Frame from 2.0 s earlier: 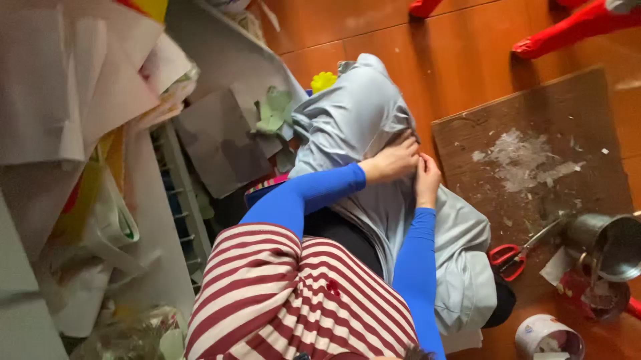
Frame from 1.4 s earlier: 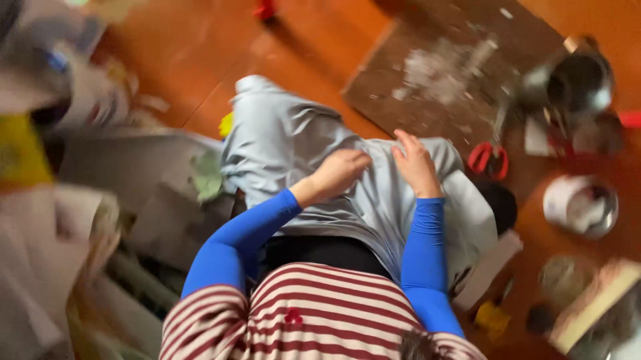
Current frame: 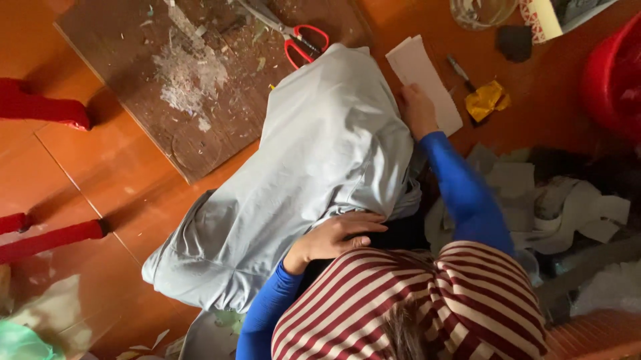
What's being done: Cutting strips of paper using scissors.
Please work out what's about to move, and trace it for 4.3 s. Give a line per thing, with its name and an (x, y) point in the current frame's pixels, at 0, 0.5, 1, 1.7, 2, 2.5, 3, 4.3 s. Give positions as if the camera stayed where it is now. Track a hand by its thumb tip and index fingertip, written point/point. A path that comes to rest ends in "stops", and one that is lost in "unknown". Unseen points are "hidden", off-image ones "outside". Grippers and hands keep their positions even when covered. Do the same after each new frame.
red-handled scissors: (286, 32) (286, 32) (286, 32) (323, 35) (328, 41) (264, 66) (255, 163) (234, 167)
red paper strip with white back: (423, 82) (416, 78) (226, 161) (171, 167) (184, 158) (162, 137) (164, 125) (179, 127)
left hand: (371, 240)/(384, 229) (273, 210)/(282, 199) (241, 188)/(237, 164) (188, 171)/(179, 162) (200, 157)/(193, 153) (179, 141)/(165, 136) (166, 136)/(150, 127) (166, 136)/(148, 124)
right hand: (404, 96)/(402, 91) (421, 79)/(432, 75) (237, 161)/(223, 147) (329, 45)/(332, 18) (339, 59)/(327, 20) (282, 82)/(271, 66) (272, 171)/(267, 165) (247, 174)/(249, 167)

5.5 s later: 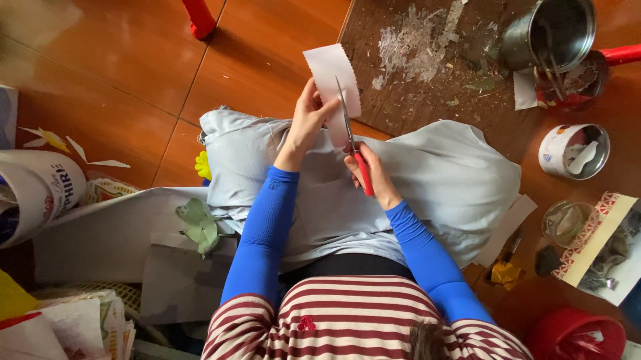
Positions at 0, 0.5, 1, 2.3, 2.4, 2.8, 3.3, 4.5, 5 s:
red-handled scissors: (354, 147) (355, 154) (356, 149) (350, 142) (349, 143) (346, 144) (385, 108) (347, 145) (327, 160)
red paper strip with white back: (335, 88) (335, 92) (346, 101) (342, 111) (341, 111) (329, 109) (346, 132) (263, 101) (257, 98)
left hand: (337, 100)/(331, 77) (337, 101)/(328, 72) (343, 103)/(338, 80) (339, 107)/(350, 104) (340, 106)/(350, 106) (333, 104)/(341, 100) (349, 143)/(345, 133) (236, 81)/(250, 61) (231, 79)/(237, 59)
right hand: (345, 158)/(346, 155) (346, 161)/(348, 162) (345, 158)/(347, 156) (341, 153)/(339, 144) (340, 152)/(339, 151) (353, 157)/(337, 152) (353, 136)/(372, 107) (338, 161)/(335, 142) (323, 181)/(319, 165)

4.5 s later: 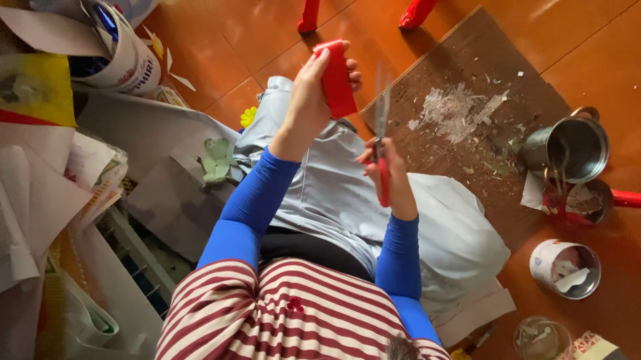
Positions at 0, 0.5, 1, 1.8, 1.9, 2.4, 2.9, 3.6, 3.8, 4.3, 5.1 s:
red-handled scissors: (381, 150) (358, 155) (358, 152) (356, 153) (356, 154) (357, 153) (352, 157) (354, 158) (354, 153) (355, 153) (377, 141)
red paper strip with white back: (337, 80) (334, 74) (341, 87) (342, 84) (341, 94) (342, 95) (331, 90) (340, 107) (340, 106) (344, 106) (373, 112)
left hand: (327, 53)/(344, 46) (325, 49)/(336, 39) (337, 60)/(346, 54) (335, 64)/(345, 57) (334, 65)/(345, 55) (334, 63)/(344, 54) (324, 57)/(335, 47) (329, 64)/(342, 57) (323, 60)/(342, 56) (332, 55)/(333, 68) (378, 106)/(373, 102)
right hand: (368, 159)/(371, 144) (346, 170)/(349, 157) (346, 162)/(351, 153) (345, 164)/(345, 157) (347, 161)/(346, 158) (345, 163)/(347, 154) (346, 170)/(344, 157) (343, 164)/(341, 154) (344, 163)/(344, 155) (343, 165)/(344, 157) (362, 148)/(360, 142)

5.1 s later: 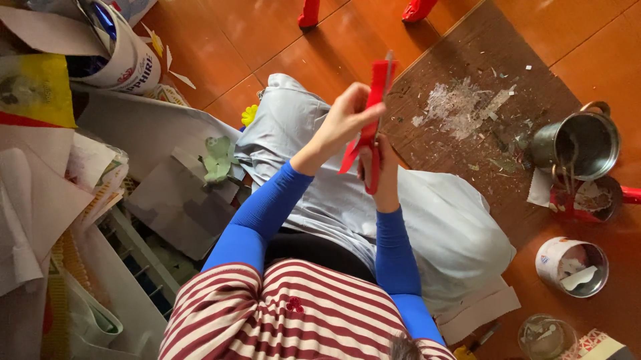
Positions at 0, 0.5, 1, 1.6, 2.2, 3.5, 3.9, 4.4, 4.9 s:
red-handled scissors: (378, 138) (408, 135) (371, 149) (372, 148) (371, 146) (365, 153) (367, 153) stops
red paper strip with white back: (374, 108) (401, 105) (362, 63) (359, 53) (365, 72) (359, 65) (359, 76) (363, 91) (364, 75)
left hand: (379, 102)/(374, 98) (374, 136)/(381, 138) (368, 51)/(379, 45) (359, 28)/(371, 20) (362, 43)/(377, 43) (352, 40)/(368, 42) (351, 41)/(366, 46) (356, 55)/(369, 62) (360, 55)/(358, 57)
right hand: (363, 145)/(361, 139) (403, 143)/(391, 135) (376, 159)/(362, 146) (367, 161)/(359, 145) (356, 154)/(361, 146) (355, 158)/(359, 153) (356, 157)/(359, 153) (354, 155)/(357, 147) (357, 155)/(362, 148)

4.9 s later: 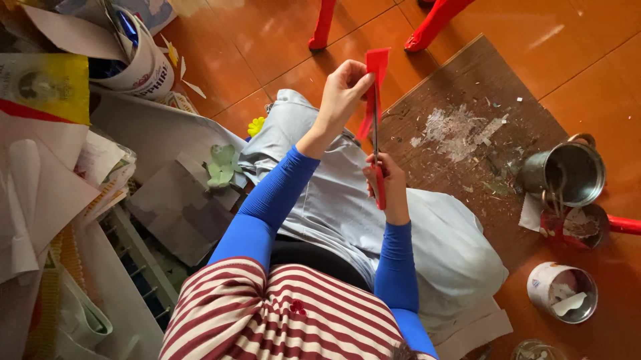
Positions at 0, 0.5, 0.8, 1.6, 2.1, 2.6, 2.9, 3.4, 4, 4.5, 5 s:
red-handled scissors: (377, 160) (384, 154) (385, 152) (376, 159) (384, 169) (475, 200) (466, 174) stops
red paper strip with white back: (374, 92) (390, 108) (384, 108) (379, 108) (372, 109) (362, 92) (375, 103) (393, 114) (382, 106) (297, 57) (273, 65)
left hand: (371, 74)/(369, 76) (386, 98)/(385, 100) (381, 97)/(381, 98) (375, 92)/(373, 97) (363, 94)/(363, 96) (360, 85)/(363, 88) (375, 99)/(376, 100) (387, 124)/(392, 119) (377, 112)/(379, 109) (274, 68)/(274, 66) (365, 127)/(368, 119)
right hand: (363, 167)/(367, 161) (370, 161)/(372, 153) (367, 161)/(372, 153) (365, 162)/(370, 157) (385, 190)/(390, 172) (471, 210)/(480, 208) (442, 168)/(450, 161) (401, 115)/(404, 113) (410, 157)/(415, 153) (408, 153)/(412, 150) (407, 154)/(410, 152)

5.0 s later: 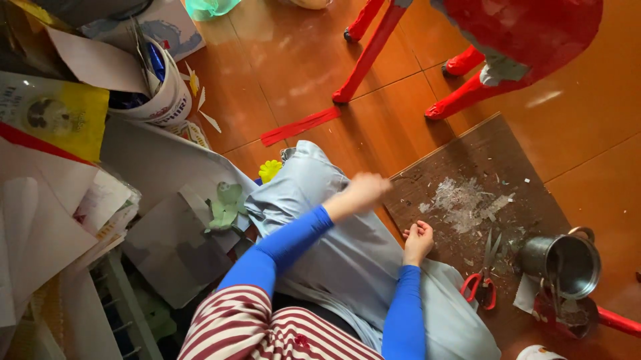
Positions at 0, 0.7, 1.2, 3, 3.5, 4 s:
left hand: (379, 197)/(383, 189) (370, 294)/(376, 287) (338, 196)/(342, 185) (161, 187)/(160, 192) (347, 207)/(346, 210) (407, 200)/(409, 199)
right hand: (415, 222)/(418, 220) (411, 218)/(411, 216) (411, 215)/(410, 213) (427, 193)/(428, 191) (419, 193)/(421, 193) (421, 195)/(423, 193)

